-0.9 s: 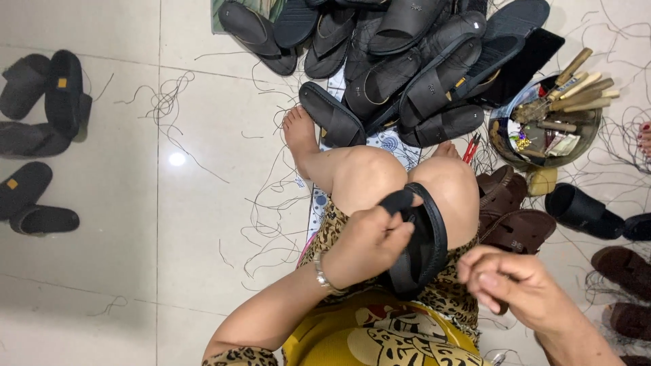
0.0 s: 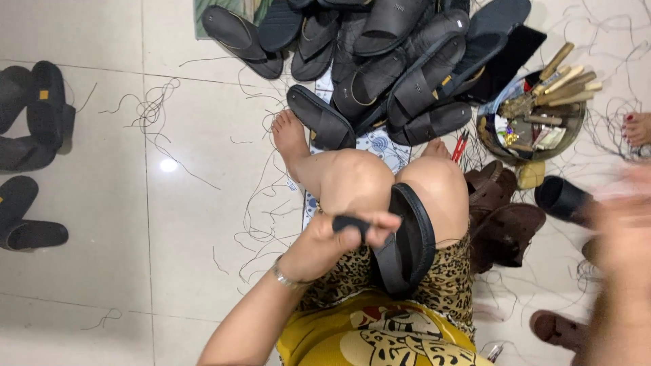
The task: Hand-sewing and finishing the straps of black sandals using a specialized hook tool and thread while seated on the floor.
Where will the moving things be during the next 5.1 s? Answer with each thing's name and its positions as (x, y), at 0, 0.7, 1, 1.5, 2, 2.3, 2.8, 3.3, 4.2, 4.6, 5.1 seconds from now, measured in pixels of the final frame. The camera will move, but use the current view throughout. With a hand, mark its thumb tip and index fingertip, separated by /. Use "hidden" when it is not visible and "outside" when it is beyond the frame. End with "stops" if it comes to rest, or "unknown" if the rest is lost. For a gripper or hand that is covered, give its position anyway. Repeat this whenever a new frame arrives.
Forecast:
black thong sandal: (405, 241) (405, 241) (405, 241) (401, 250) (403, 244) (405, 229) (406, 243) (423, 242) (418, 245) (408, 244) (408, 244)
sewing hook tool: hidden (479, 264) (502, 245) (472, 249) (442, 242) (436, 241) (437, 245) (438, 242) (488, 276) (494, 255) (466, 269)
black sewing thread: (450, 241) (444, 242) (329, 224) (319, 189) (320, 188) (408, 240) (396, 259) (404, 236) (452, 246) (448, 239) (412, 243)
left hand: (360, 236)/(379, 239) (346, 172)/(334, 161) (214, 181)/(228, 185) (407, 229)/(416, 209) (411, 236)/(406, 217) (417, 304)/(430, 282) (379, 336)/(390, 328) (393, 289)/(407, 263) (408, 226)/(414, 196) (392, 216)/(385, 188) (392, 243)/(386, 209)
right hand: (614, 201)/(621, 182) (483, 242)/(469, 265) (502, 255)/(486, 205) (487, 268)/(446, 239) (441, 249)/(442, 228) (460, 259)/(443, 226) (445, 252)/(444, 232) (445, 247)/(444, 231) (478, 249)/(469, 268) (467, 261)/(464, 238) (450, 268)/(432, 247)

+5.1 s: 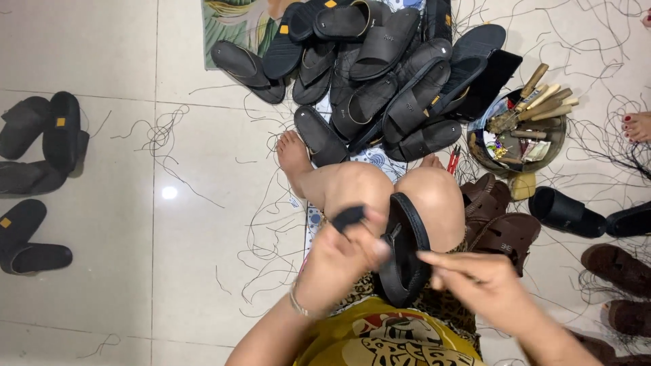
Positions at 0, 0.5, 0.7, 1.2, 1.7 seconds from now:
sewing hook tool: (458, 274) (460, 274) (461, 273) (466, 265) (446, 249)
black sewing thread: (405, 251) (447, 244) (361, 210) (432, 247) (348, 233)
left hand: (386, 250)/(379, 218) (356, 263)/(362, 260) (305, 181)/(314, 188) (397, 245)/(403, 246) (257, 196)/(244, 185)
right hand: (443, 275)/(424, 255) (493, 230)/(498, 200) (441, 276)/(437, 262) (461, 250)/(448, 259) (469, 269)/(436, 246)

